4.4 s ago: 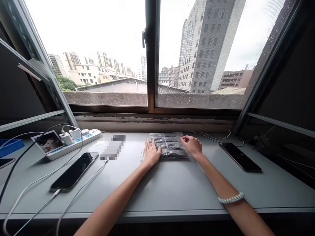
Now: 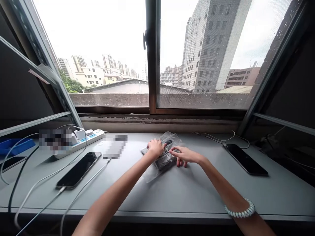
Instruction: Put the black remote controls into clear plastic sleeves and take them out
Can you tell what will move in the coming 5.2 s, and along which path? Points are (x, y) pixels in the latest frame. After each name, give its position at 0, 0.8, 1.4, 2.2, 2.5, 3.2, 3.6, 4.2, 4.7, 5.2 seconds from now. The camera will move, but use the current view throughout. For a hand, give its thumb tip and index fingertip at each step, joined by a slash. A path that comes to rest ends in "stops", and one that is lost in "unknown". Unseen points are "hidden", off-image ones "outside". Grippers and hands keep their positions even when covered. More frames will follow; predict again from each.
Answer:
black remote control: (166, 165) (184, 153) (189, 150) (191, 144) (190, 133) (156, 139) (154, 141) (160, 143) (169, 135) (190, 140)
black remote control: (161, 157) (167, 155) (161, 155) (158, 151) stops
black remote control: (157, 151) (159, 154) (154, 152) (149, 154) stops
black remote control: (150, 147) (151, 150) (147, 151) (141, 150) (141, 151) hidden hidden hidden (140, 148) (140, 148)
clear plastic sleeve: (162, 168) (186, 157) (191, 154) (193, 147) (190, 134) (165, 137) (160, 140) (163, 143) (160, 135) (163, 135)
clear plastic sleeve: (160, 158) (168, 157) (161, 157) (159, 154) stops
clear plastic sleeve: (157, 151) (159, 156) (153, 155) (150, 158) stops
clear plastic sleeve: (150, 147) (151, 151) (146, 153) (141, 152) (141, 155) hidden hidden hidden (140, 150) (140, 150)
left hand: (167, 144)/(160, 141) (172, 156)/(171, 146) (167, 159)/(161, 141) (164, 154)/(165, 146) (155, 155)/(162, 145) (161, 143)/(161, 134) (163, 145)/(159, 138) (167, 148)/(166, 138) (157, 140)/(157, 133) (158, 139)/(157, 130)
right hand: (169, 152)/(170, 153) (178, 148)/(180, 146) (184, 145)/(187, 141) (186, 144)/(189, 139) (186, 135)/(189, 130) (189, 130)/(186, 131) (179, 144)/(175, 142) (177, 141)/(176, 145) (186, 132)/(183, 134) (198, 138)/(198, 138)

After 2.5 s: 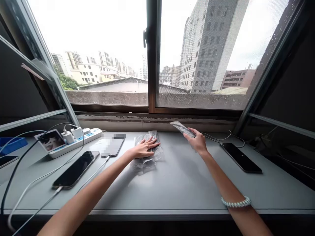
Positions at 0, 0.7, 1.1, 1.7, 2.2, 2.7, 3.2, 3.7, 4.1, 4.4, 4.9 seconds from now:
black remote control: (188, 132) (154, 138) (152, 140) (158, 142) (168, 134) (188, 139) (184, 143) (185, 143) (185, 143) (182, 143) (187, 143)
clear plastic sleeve: (188, 133) (164, 136) (159, 138) (161, 142) (159, 134) (161, 133) (167, 148) (189, 131) (205, 139) (211, 148) (211, 148)
clear plastic sleeve: (156, 150) (159, 150) (159, 150) (159, 150) (159, 150) (159, 150) (159, 150) (159, 150) (159, 150) (157, 150) (163, 151)
left hand: (154, 153)/(161, 144) (160, 142)/(160, 133) (162, 144)/(158, 137) (166, 147)/(165, 137) (156, 139)/(155, 132) (157, 138)/(156, 129) (168, 153)/(171, 142) (161, 140)/(162, 133) (146, 150)/(160, 145) (148, 148)/(159, 143) (159, 151)/(165, 148)
right hand: (185, 134)/(188, 129) (188, 129)/(184, 130) (178, 143)/(174, 141) (176, 140)/(175, 144) (184, 131)/(182, 133) (196, 137)/(196, 138) (183, 138)/(181, 136) (195, 134)/(193, 135) (210, 140)/(204, 137) (184, 143)/(181, 141) (187, 144)/(184, 142)

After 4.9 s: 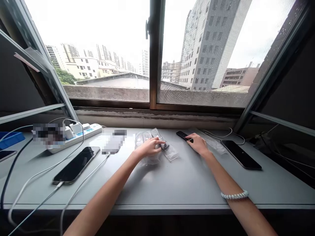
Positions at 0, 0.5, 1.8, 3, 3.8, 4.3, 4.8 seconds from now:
black remote control: (162, 144) (166, 145) (161, 135) (162, 142) (164, 145) (165, 142) (167, 143)
clear plastic sleeve: (165, 147) (169, 149) (168, 132) (168, 141) stops
left hand: (160, 148)/(166, 144) (160, 146)/(168, 142) (157, 138)/(157, 132) (164, 146)/(163, 138) (166, 147)/(166, 139) (166, 148)/(164, 139) (168, 149)/(166, 139)
right hand: (188, 141)/(185, 139) (170, 148)/(170, 140) (191, 128)/(187, 127) (180, 139)/(178, 141) (180, 141)/(177, 143) (181, 138)/(179, 141) (181, 138)/(177, 142)

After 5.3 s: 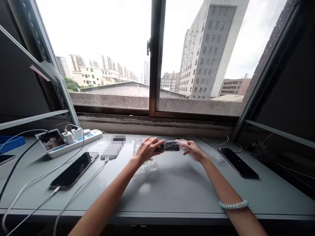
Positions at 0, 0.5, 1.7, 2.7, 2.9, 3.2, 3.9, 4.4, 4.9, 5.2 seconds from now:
black remote control: (162, 146) (163, 149) (181, 144) (185, 145) stops
clear plastic sleeve: (168, 146) (167, 147) (153, 132) (166, 142) (166, 148) (174, 143) (205, 145) (205, 146) (209, 146) (209, 146)
clear plastic sleeve: (151, 161) (151, 161) (151, 161) (151, 161) (151, 161) (151, 161) (151, 161) (151, 161) (153, 157) (156, 155)
left hand: (162, 151)/(164, 141) (162, 154)/(163, 143) (144, 136)/(143, 138) (155, 145)/(155, 145) (159, 151)/(160, 148) (155, 144)/(158, 138) (152, 147)/(150, 150) (153, 146)/(153, 148) (153, 151)/(159, 150) (153, 149)/(156, 146)
right hand: (179, 144)/(175, 144) (178, 145)/(175, 146) (189, 139)/(185, 140) (186, 138)/(185, 140) (176, 143)/(174, 141) (179, 144)/(178, 143) (210, 147)/(209, 146) (205, 146)/(205, 144) (172, 156)/(169, 154) (170, 158)/(170, 154)

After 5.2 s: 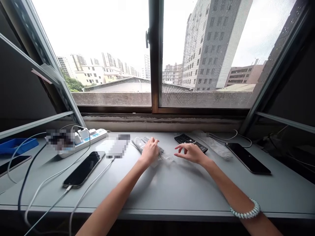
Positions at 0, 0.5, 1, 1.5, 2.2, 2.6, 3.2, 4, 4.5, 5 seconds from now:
black remote control: (156, 149) (160, 150) (163, 145) (188, 143) (178, 157) (173, 157) (155, 144) (157, 145) (157, 147) (157, 148)
black remote control: (144, 149) (145, 151) (148, 150) (148, 150) (149, 146) (154, 148) stops
clear plastic sleeve: (160, 153) (164, 152) (167, 147) (194, 140) (182, 153) (178, 151) (164, 140) (164, 142) (164, 144) (163, 146)
clear plastic sleeve: (146, 153) (148, 153) (154, 155) (154, 155) (154, 148) (161, 150) stops
left hand: (158, 146)/(160, 144) (164, 150)/(160, 142) (163, 148)/(159, 141) (162, 146)/(156, 139) (157, 143)/(156, 150) (179, 160)/(176, 144) (160, 146)/(162, 136) (162, 147)/(165, 137) (166, 149)/(167, 139) (168, 152)/(168, 140)
right hand: (175, 155)/(175, 151) (167, 160)/(163, 148) (179, 147)/(174, 148) (209, 129)/(206, 129) (195, 135)/(196, 134) (187, 135)/(191, 138) (189, 134)/(183, 134) (185, 137)/(179, 141) (182, 139)/(180, 137) (179, 144)/(179, 143)

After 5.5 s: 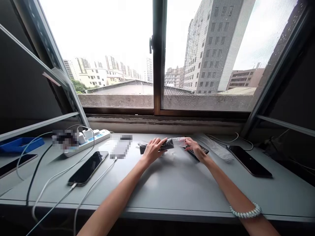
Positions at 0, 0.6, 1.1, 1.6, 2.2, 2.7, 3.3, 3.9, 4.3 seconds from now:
black remote control: (157, 147) (160, 149) (161, 149) (178, 138) (189, 139) (178, 151) (179, 149) (181, 149) (184, 151)
clear plastic sleeve: (164, 144) (167, 147) (167, 148) (167, 139) (164, 139) (159, 135) (160, 134) (161, 135) (168, 144)
left hand: (167, 150)/(167, 139) (170, 152)/(171, 141) (171, 152)/(173, 141) (162, 145)/(163, 134) (159, 142)/(160, 138) (155, 139)/(155, 138) (155, 138)/(156, 136) (158, 138)/(157, 134) (165, 146)/(164, 143)
right hand: (187, 140)/(179, 142) (181, 147)/(176, 150) (178, 147)/(177, 145) (194, 134)/(191, 135) (196, 135)/(196, 134) (181, 155)/(178, 150) (177, 157)/(173, 149) (181, 154)/(176, 151) (176, 154)/(177, 134)

